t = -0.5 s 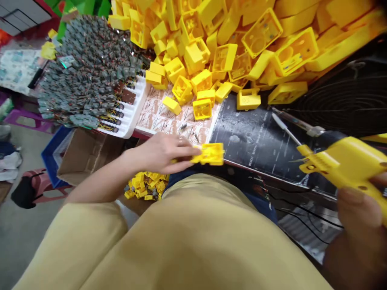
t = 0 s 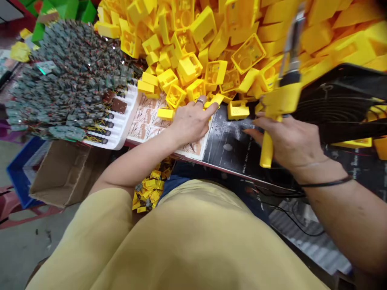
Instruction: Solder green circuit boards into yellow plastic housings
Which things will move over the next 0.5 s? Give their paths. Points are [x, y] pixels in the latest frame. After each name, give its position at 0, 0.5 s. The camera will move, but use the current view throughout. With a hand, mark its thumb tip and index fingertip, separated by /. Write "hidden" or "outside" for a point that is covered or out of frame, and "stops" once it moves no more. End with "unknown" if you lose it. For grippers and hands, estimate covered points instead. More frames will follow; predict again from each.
yellow soldering gun: [281, 101] [271, 96]
yellow plastic housing: [238, 110] [244, 127]
left hand: [210, 123]/[218, 106] [204, 144]/[210, 122]
right hand: [244, 128]/[251, 122] [239, 136]/[243, 123]

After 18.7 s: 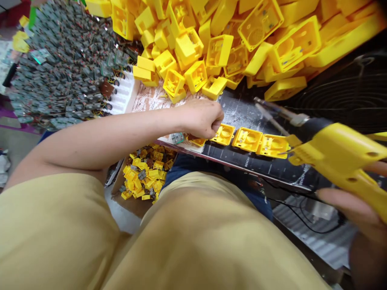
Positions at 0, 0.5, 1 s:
yellow plastic housing: [223, 135] [206, 139] hidden
left hand: [207, 130]/[210, 132] [195, 152]/[204, 140] [227, 96]/[221, 80]

